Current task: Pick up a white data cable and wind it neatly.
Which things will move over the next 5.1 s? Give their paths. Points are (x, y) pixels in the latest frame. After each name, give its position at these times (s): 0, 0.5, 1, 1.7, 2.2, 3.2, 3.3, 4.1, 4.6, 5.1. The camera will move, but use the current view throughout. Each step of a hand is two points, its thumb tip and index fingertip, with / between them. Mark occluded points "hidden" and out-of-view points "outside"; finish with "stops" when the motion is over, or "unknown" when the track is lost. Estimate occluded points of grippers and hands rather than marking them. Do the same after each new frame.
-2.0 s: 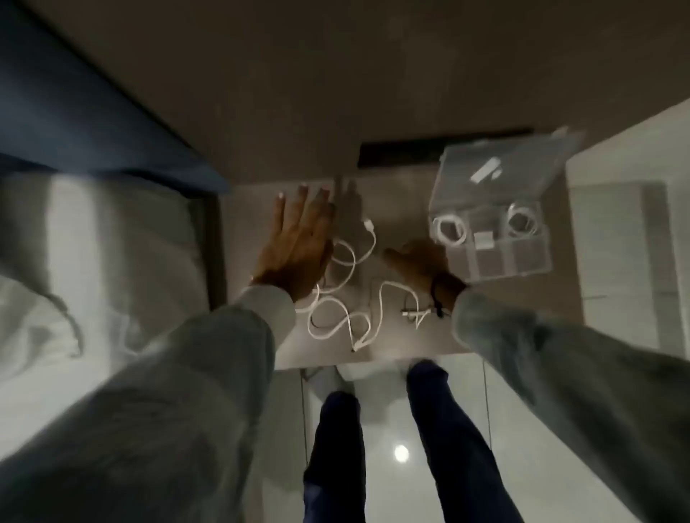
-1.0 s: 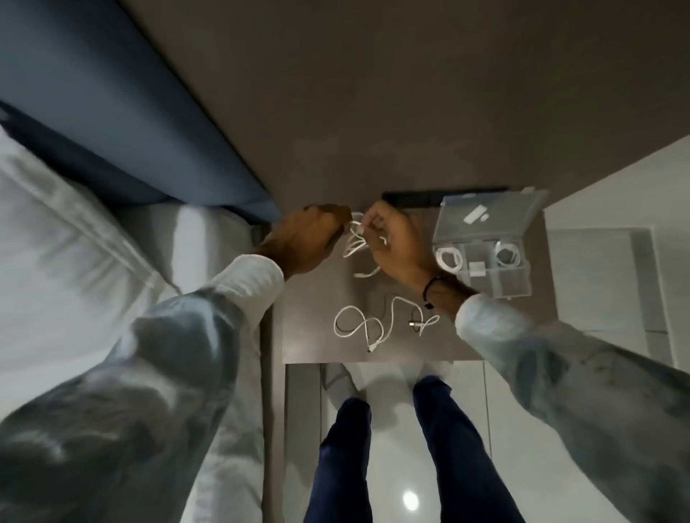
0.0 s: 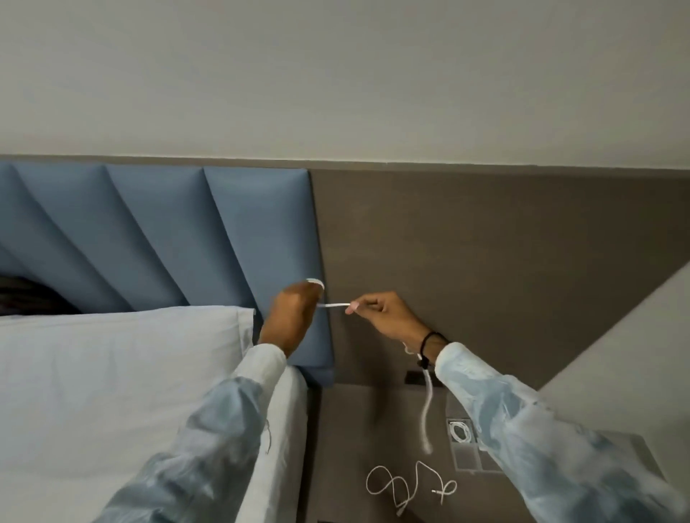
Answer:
white data cable: (340, 305) (355, 309) (367, 312) (330, 320) (350, 326) (335, 287) (316, 278) (364, 319) (369, 318) (372, 312)
left hand: (312, 294)/(312, 305) (334, 297)/(346, 300) (333, 327)/(340, 329) (282, 261)/(291, 264) (333, 321)/(349, 344) (314, 273)/(337, 267) (300, 257)/(321, 251) (352, 296)/(364, 317) (357, 299)/(365, 313) (354, 292)/(369, 304)
right hand: (354, 307)/(349, 312) (356, 299)/(377, 327) (365, 311)/(378, 320) (362, 334)/(364, 344) (402, 295)/(406, 300) (377, 321)/(380, 330) (361, 342)/(365, 349) (371, 292)/(379, 313) (387, 308)/(385, 301) (379, 312)/(372, 315)

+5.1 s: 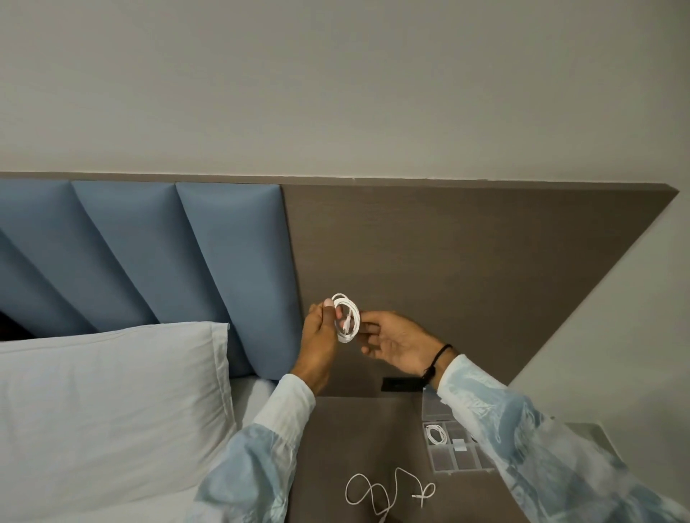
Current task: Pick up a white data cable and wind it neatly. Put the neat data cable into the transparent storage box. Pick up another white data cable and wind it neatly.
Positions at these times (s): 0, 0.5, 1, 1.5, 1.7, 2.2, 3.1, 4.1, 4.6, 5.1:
white data cable: (346, 318) (332, 309) (356, 312) (415, 339) (443, 376) (441, 451) (445, 461) stops
white data cable: (387, 492) (387, 492) (387, 492) (387, 492) (387, 492) (387, 492) (388, 487) (395, 433) (382, 393) (360, 377)
left hand: (329, 300)/(343, 311) (311, 291)/(325, 311) (345, 307)/(367, 304) (400, 324)/(410, 335) (428, 368)/(430, 367) (430, 451)/(432, 450) (427, 483)/(427, 481) (385, 431)/(390, 428) (372, 363)/(373, 373) (321, 257)/(330, 251)
right hand: (352, 317)/(346, 321) (352, 331)/(358, 326) (367, 311)/(361, 309) (417, 342)/(412, 347) (444, 380)/(445, 384) (453, 456)/(453, 458) (448, 474)/(446, 479) (404, 442)/(404, 438) (376, 347)/(383, 354) (353, 302)/(346, 325)

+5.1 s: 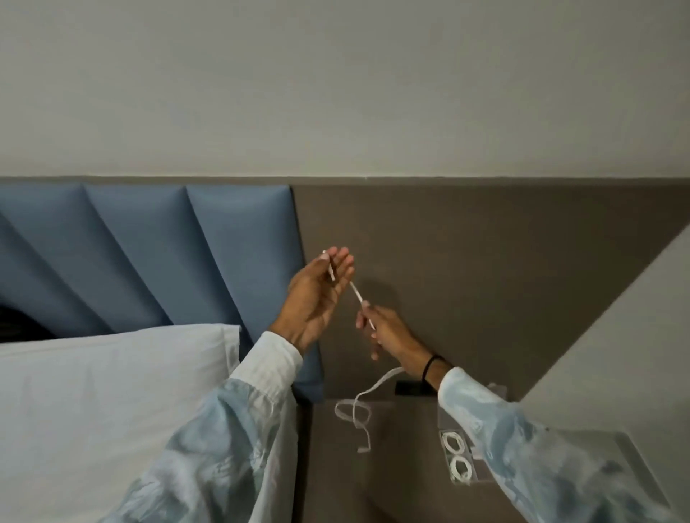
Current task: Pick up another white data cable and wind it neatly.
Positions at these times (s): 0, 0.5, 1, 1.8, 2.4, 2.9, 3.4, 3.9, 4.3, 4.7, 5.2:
white data cable: (372, 383) (395, 348) (379, 385) (364, 309) (320, 300) (353, 326) (349, 317) (349, 321) (351, 322) (348, 323) (365, 316)
left hand: (331, 258)/(340, 252) (339, 305)/(353, 311) (322, 289)/(331, 291) (328, 301)/(333, 307) (299, 257)/(312, 252) (343, 314)/(367, 327) (340, 310)/(354, 323) (342, 302)/(349, 325) (339, 302)/(348, 321) (333, 305)/(341, 324) (351, 304)/(357, 319)
right hand: (364, 304)/(357, 328) (363, 277)/(361, 280) (352, 293)/(348, 305) (361, 304)/(367, 307) (345, 348)/(350, 352) (385, 284)/(379, 296) (367, 297)/(362, 304) (365, 305)/(359, 318) (370, 317)/(356, 323) (374, 319)/(361, 322) (386, 320)/(378, 316)

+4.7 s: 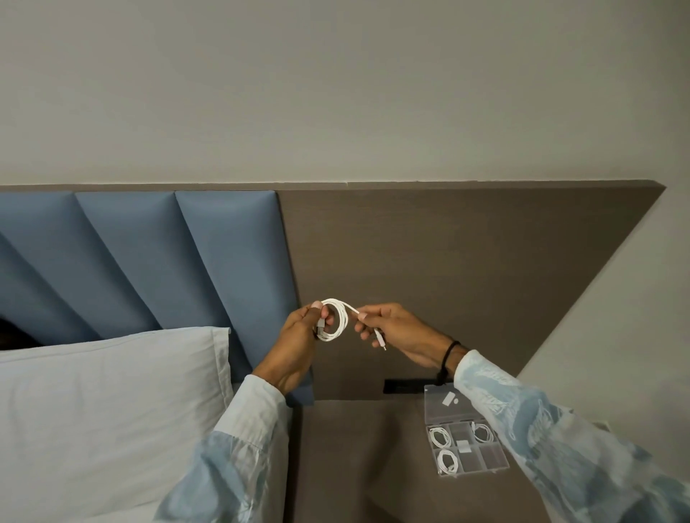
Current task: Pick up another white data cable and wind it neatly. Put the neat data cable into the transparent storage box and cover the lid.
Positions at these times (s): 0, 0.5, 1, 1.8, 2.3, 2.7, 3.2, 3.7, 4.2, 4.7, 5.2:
white data cable: (334, 319) (349, 312) (354, 317) (362, 314) (323, 293) (345, 295) (356, 300) (370, 289) (391, 310) (488, 426) (492, 459)
left hand: (320, 303)/(327, 320) (336, 301)/(341, 314) (338, 302)/(362, 315) (346, 302)/(363, 311) (309, 277)/(320, 294) (333, 289)/(343, 295) (343, 291)/(358, 301) (358, 279)/(371, 294) (382, 300)/(397, 306) (479, 417)/(483, 414) (486, 446)/(488, 445)
right hand: (358, 315)/(346, 318) (369, 316)/(362, 312) (354, 309)/(348, 311) (351, 313)/(350, 305) (357, 336)/(351, 318) (362, 302)/(365, 292) (359, 299)/(357, 297) (366, 296)/(371, 285) (399, 321)/(406, 311) (504, 425)/(504, 423) (503, 457)/(504, 450)

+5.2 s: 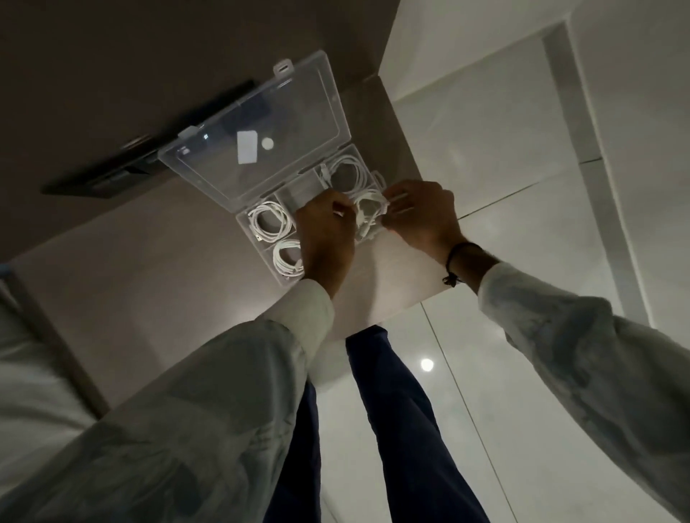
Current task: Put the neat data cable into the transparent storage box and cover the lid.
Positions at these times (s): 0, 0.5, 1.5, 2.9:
transparent storage box with hinged lid: (282, 173) (282, 173) (282, 173) (317, 217)
left hand: (349, 212)/(352, 209) (353, 211)/(353, 190) (325, 206)/(326, 209) (287, 289)/(266, 239)
right hand: (381, 220)/(384, 203) (375, 194)/(375, 195) (382, 205)/(371, 193) (354, 255)/(341, 210)

